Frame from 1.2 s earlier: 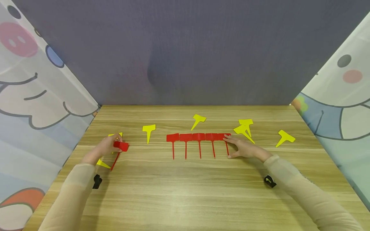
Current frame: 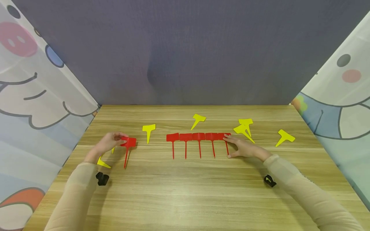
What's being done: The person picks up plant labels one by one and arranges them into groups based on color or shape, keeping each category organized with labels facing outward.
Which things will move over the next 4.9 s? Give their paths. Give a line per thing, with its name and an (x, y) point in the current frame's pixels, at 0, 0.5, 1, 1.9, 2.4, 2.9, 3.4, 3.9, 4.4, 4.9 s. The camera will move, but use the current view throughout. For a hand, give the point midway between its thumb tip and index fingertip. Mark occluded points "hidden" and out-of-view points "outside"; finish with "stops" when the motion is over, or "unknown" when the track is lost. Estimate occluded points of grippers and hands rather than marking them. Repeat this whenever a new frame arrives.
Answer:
red plant label: (128, 146) (136, 143) (144, 141) (154, 141) (157, 141) stops
left hand: (123, 141) (131, 138) (141, 136) (151, 135) (154, 135) (156, 136) stops

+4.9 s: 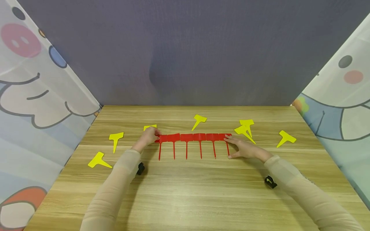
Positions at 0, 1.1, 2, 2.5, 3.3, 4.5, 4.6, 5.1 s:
left hand: (158, 138) (152, 135) (135, 138) (121, 142) (107, 148) (97, 159) stops

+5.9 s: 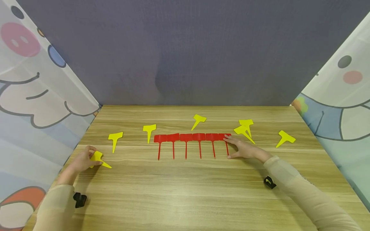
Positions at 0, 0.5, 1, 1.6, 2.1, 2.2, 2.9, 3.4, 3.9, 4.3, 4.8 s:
yellow plant label: (98, 159) (98, 160) (101, 158) (110, 156) (122, 155) (124, 155) (137, 159) (143, 162) (145, 165) stops
left hand: (94, 160) (91, 159) (93, 153) (104, 150) (117, 149) (120, 149) (135, 154) (142, 158) (146, 161) (147, 163) (149, 163)

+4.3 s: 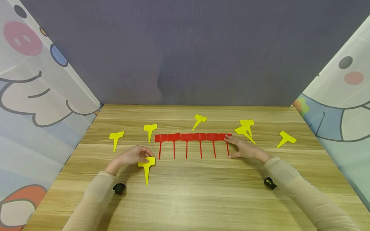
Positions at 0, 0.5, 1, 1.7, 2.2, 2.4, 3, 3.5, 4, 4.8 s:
left hand: (148, 162) (149, 162) (150, 163) (149, 163) (149, 164) (149, 163) (142, 159) (132, 153) (123, 144) (113, 134)

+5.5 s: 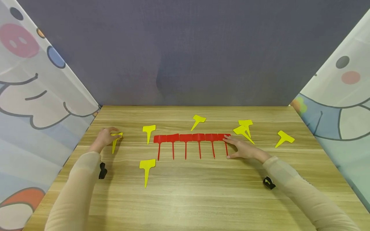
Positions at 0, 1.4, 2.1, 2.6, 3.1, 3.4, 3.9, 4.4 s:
yellow plant label: (116, 139) (116, 139) (116, 139) (117, 139) (123, 138) (128, 138) (138, 141) (147, 145)
left hand: (114, 134) (113, 138) (110, 137) (110, 136) (116, 134) (122, 134) (133, 136) (142, 140)

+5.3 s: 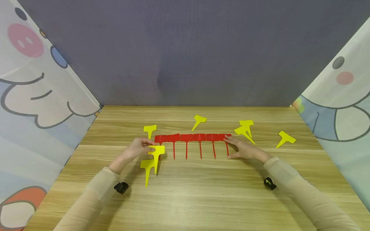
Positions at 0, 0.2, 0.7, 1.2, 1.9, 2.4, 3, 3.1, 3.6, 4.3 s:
yellow plant label: (157, 154) (158, 157) (161, 161) (163, 163) (164, 165) stops
left hand: (153, 150) (156, 153) (158, 157) (160, 160) (161, 162) (161, 163) (162, 163) (163, 163) (163, 163) (158, 151)

